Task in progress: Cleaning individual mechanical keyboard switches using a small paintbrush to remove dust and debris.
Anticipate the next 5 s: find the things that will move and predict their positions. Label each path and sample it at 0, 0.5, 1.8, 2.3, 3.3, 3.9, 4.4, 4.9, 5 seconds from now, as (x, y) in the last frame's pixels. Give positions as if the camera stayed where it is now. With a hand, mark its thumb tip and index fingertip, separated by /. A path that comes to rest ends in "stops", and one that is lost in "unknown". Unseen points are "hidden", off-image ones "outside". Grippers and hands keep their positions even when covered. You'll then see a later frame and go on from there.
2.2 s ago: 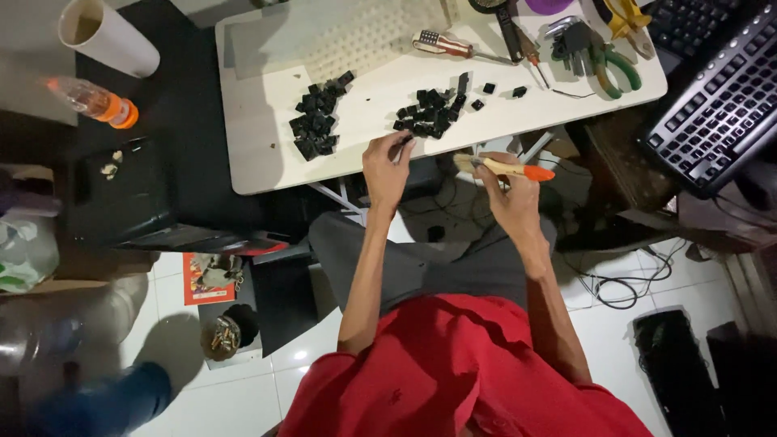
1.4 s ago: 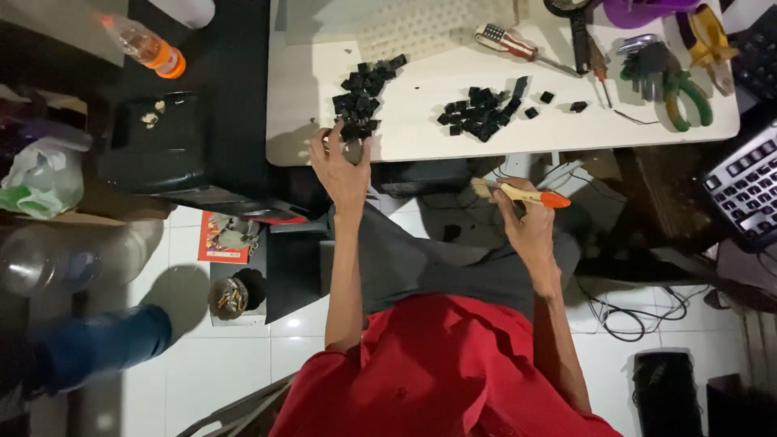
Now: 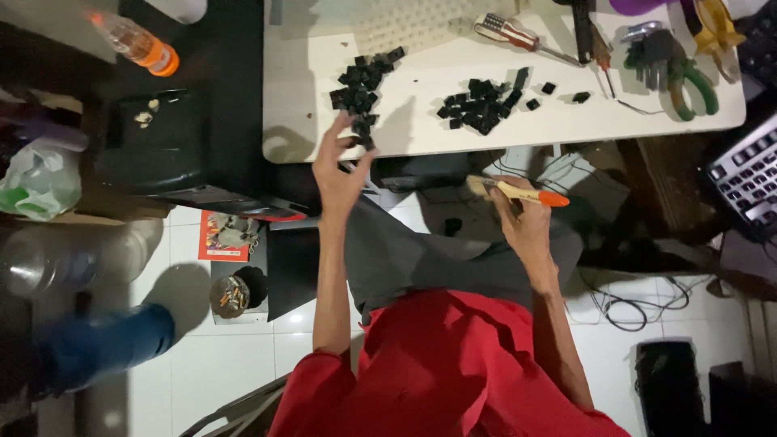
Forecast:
small wooden paintbrush with orange tip: (517, 192) (513, 200) (518, 185) (545, 178) (528, 175) (540, 169) (510, 169) (527, 160) (509, 166)
long black keycap: (363, 136) (477, 189) (486, 189) (489, 175) (485, 163) (477, 164) (479, 167) stops
left hand: (378, 148)/(342, 110) (481, 203)/(463, 144) (481, 206)/(482, 149) (488, 192)/(480, 133) (485, 179)/(477, 124) (478, 182)/(468, 131) stops
right hand: (492, 192)/(495, 179) (499, 186)/(501, 180) (507, 182)/(510, 179) (515, 172)/(522, 170) (503, 167)/(507, 161) (511, 168)/(518, 156) (500, 165)/(508, 166) (504, 160)/(510, 153) (492, 165)/(501, 156)

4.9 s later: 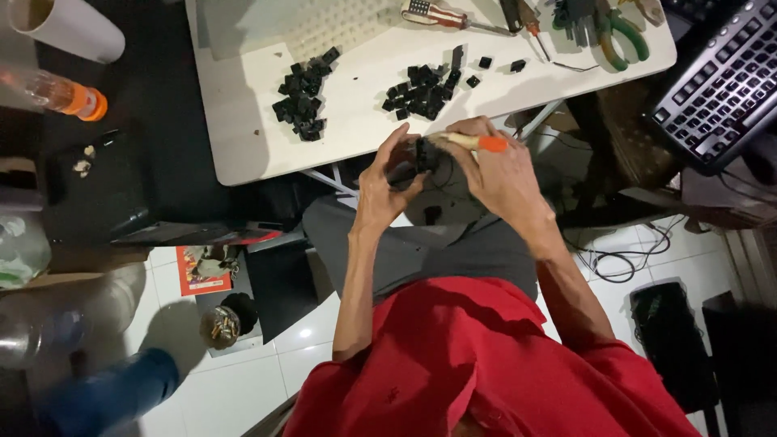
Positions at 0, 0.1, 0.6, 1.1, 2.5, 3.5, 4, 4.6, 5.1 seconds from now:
small wooden paintbrush with orange tip: (467, 141) (452, 150) (468, 139) (460, 165) (467, 148) (494, 141) (454, 146) (463, 148) (483, 138)
long black keycap: (421, 154) (425, 158) (408, 152) (413, 151) (424, 158) (418, 153) (418, 150) (425, 154) (438, 156)
left hand: (426, 174)/(406, 122) (428, 175)/(409, 122) (418, 170)/(388, 122) (423, 168)/(391, 120) (429, 176)/(405, 125) (430, 170)/(405, 127) (429, 166)/(408, 127) (425, 167)/(411, 131) (402, 159)/(421, 139)
right hand: (444, 145)/(450, 137) (435, 152)/(443, 142) (450, 145)/(462, 139) (443, 167)/(447, 156) (452, 146)/(452, 134) (479, 148)/(470, 141) (437, 156)/(432, 169) (453, 143)/(441, 172) (464, 129)/(458, 122)

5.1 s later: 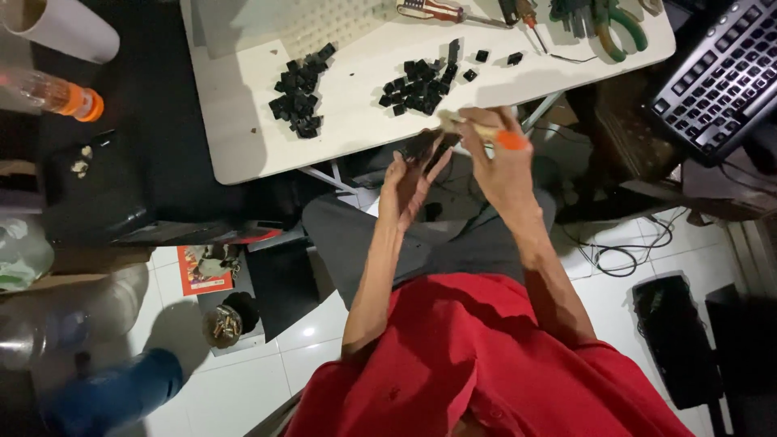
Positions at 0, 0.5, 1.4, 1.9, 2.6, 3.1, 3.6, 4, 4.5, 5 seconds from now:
small wooden paintbrush with orange tip: (482, 131) (476, 152) (498, 154) (488, 157) (484, 160) (481, 160) (485, 153) (481, 137) (506, 142) (489, 140)
long black keycap: (437, 149) (434, 151) (380, 110) stops
black keycap: hidden hidden hidden hidden hidden (295, 136) (304, 132) (396, 126) (431, 137) (429, 139)
left hand: (402, 154)/(420, 133) (402, 145)/(421, 139) (398, 122)/(360, 94) (319, 125)/(302, 114) (314, 129)/(292, 121) (304, 135)/(295, 124) (315, 131)/(304, 123) (397, 135)/(392, 116) (439, 147)/(430, 123) (431, 148)/(426, 127)
right hand: (463, 122)/(457, 115) (445, 147)/(438, 139) (480, 149)/(479, 140) (470, 153)/(469, 147) (465, 155)/(464, 148) (464, 158)/(463, 153) (467, 150)/(463, 139) (452, 141)/(452, 125) (474, 138)/(472, 127) (463, 140)/(463, 128)

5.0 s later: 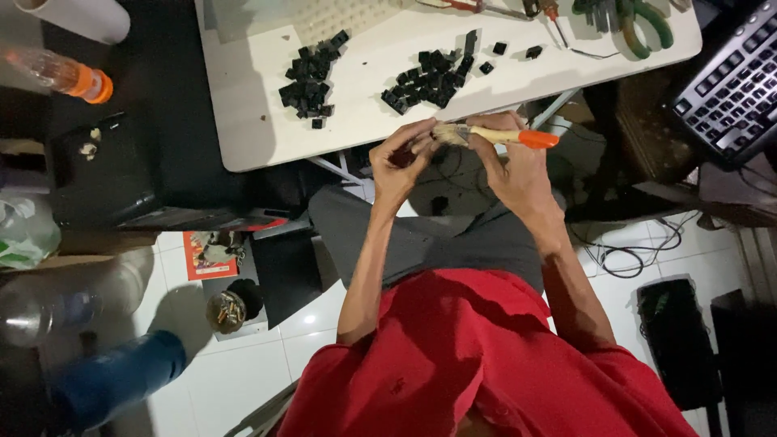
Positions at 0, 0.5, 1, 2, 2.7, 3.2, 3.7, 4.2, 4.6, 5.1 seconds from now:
small wooden paintbrush with orange tip: (495, 136) (489, 131) (499, 142) (490, 140) (499, 145) (480, 147) (497, 149) (495, 142) (496, 146) (483, 152)
black keycap: (435, 134) (435, 137) (433, 137) (435, 138) (433, 136) (425, 132) (431, 140) (430, 138) (424, 136) (418, 135)
left hand: (436, 142)/(432, 121) (430, 142)/(435, 127) (428, 141)/(434, 126) (431, 142)/(437, 130) (430, 142)/(432, 130) (417, 139)/(420, 125) (432, 140)/(436, 125) (423, 142)/(429, 127) stops
right hand: (469, 136)/(469, 123) (461, 134)/(476, 126) (469, 139)/(471, 131) (462, 131)/(475, 145) (471, 143)/(467, 134) (458, 147)/(461, 138) (468, 142)/(465, 131) (472, 137)/(471, 125) (465, 141)/(463, 128) (456, 147)/(455, 136)

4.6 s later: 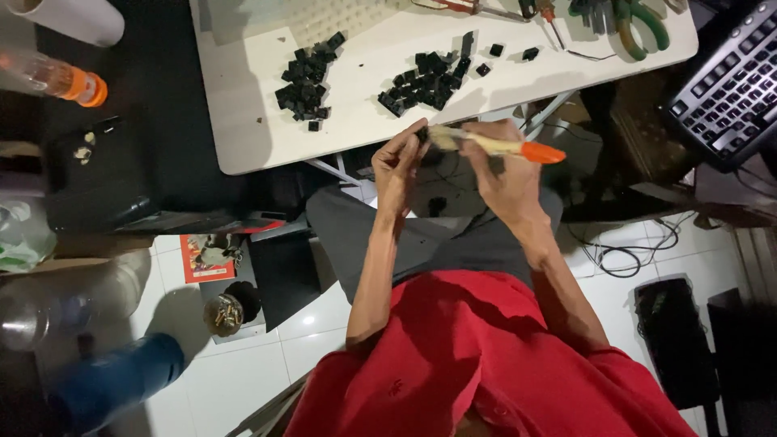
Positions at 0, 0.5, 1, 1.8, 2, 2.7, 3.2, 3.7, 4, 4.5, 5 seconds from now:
small wooden paintbrush with orange tip: (497, 146) (483, 151) (470, 147) (506, 131) (505, 137) (498, 136) (502, 141) (493, 144) (492, 148) (488, 152) (494, 160)
black keycap: (424, 135) (417, 134) (418, 132) (425, 132) (433, 135) (415, 130) (383, 111) (384, 104) stops
black keycap: (313, 126) (313, 126) (313, 126) (313, 126) (313, 126) (313, 126) (313, 126) (313, 126) (308, 127) (406, 139) (442, 149)
left hand: (418, 139)/(421, 123) (417, 139)/(422, 124) (410, 139)/(415, 121) (418, 138)/(416, 119) (428, 141)/(425, 123) (416, 139)/(407, 130) (386, 112)/(384, 109) (321, 125)/(300, 122) (315, 127)/(304, 126) (415, 147)/(407, 129) (439, 154)/(438, 139)
right hand: (465, 140)/(464, 127) (456, 146)/(455, 135) (454, 143)/(453, 132) (478, 129)/(476, 118) (479, 131)/(476, 120) (472, 136)/(471, 125) (477, 137)/(476, 128) (468, 142)/(470, 135) (467, 144)/(467, 137) (461, 151)/(462, 140) (468, 157)/(468, 149)

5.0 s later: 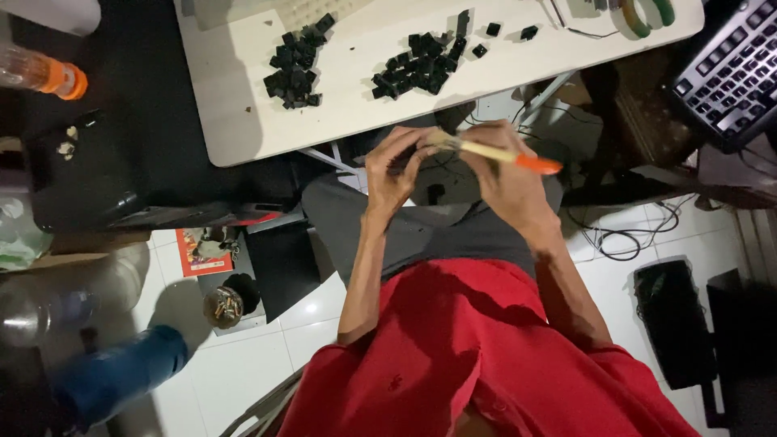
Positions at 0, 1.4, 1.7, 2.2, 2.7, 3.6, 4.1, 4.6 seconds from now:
small wooden paintbrush with orange tip: (490, 152) (480, 150) (478, 151) (492, 156) (491, 144) (503, 134) (484, 146) (505, 154)
black keycap: (436, 142) (424, 144) (423, 142) (423, 143) (423, 139) (423, 135) (420, 127) (416, 130)
left hand: (434, 146)/(433, 130) (422, 150)/(422, 135) (420, 149)/(421, 131) (425, 148)/(425, 129) (424, 143)/(424, 127) (426, 139)/(418, 127) (421, 131)/(419, 115) (409, 130)/(414, 112)

